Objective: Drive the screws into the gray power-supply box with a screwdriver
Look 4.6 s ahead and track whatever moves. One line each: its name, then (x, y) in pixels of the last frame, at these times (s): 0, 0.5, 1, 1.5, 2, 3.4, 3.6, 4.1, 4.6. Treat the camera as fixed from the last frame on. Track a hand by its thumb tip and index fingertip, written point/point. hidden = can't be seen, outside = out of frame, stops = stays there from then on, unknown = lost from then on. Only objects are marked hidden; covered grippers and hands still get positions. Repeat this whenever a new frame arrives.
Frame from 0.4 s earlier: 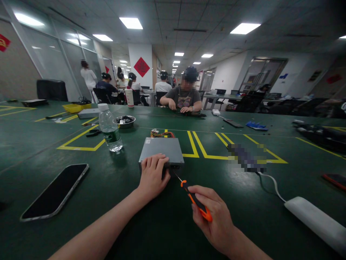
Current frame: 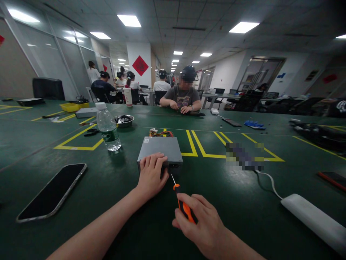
orange and black screwdriver: (181, 200) (173, 208) (174, 206) (174, 205) (175, 205) (176, 202) (178, 201) (190, 203) (198, 200)
right hand: (181, 215)/(175, 213) (167, 255)/(168, 215) (171, 254)/(174, 218) (174, 241)/(174, 216) (175, 220)/(169, 219) (176, 212)/(171, 211) (178, 209)/(174, 209) (187, 205)/(185, 206) (195, 199)/(193, 201)

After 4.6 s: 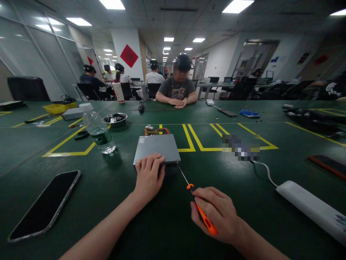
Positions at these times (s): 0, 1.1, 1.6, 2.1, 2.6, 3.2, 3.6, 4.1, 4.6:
orange and black screwdriver: (198, 202) (189, 201) (195, 201) (195, 201) (193, 202) (244, 134) (252, 130) (240, 148) (183, 215)
right hand: (195, 201)/(193, 204) (193, 216)/(184, 211) (194, 211)/(187, 205) (194, 212)/(187, 206) (196, 214)/(188, 210) (233, 142)/(234, 137) (243, 136)/(243, 133) (236, 149)/(233, 138) outside/(176, 228)

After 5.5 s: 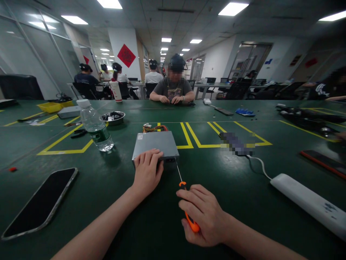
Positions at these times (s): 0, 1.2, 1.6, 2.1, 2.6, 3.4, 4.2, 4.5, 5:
orange and black screwdriver: (186, 198) (193, 194) (194, 194) (194, 194) (193, 195) (193, 194) (189, 195) stops
right hand: (185, 219)/(179, 211) (198, 213)/(187, 204) (197, 214)/(188, 205) (198, 214)/(187, 206) (199, 214)/(188, 208) (198, 212)/(187, 205) (189, 218)/(185, 215) (189, 220)/(183, 212) (184, 226)/(187, 211)

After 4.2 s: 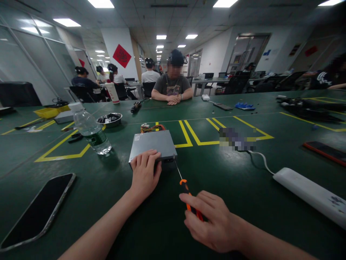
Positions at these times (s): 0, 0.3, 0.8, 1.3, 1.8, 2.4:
orange and black screwdriver: (188, 196) (186, 198) (185, 198) (181, 202) (174, 203) (174, 201)
right hand: (188, 221)/(185, 218) (188, 224)/(182, 215) (184, 230)/(186, 214) (186, 239)/(183, 215) (181, 234)/(176, 214) (178, 235)/(174, 219)

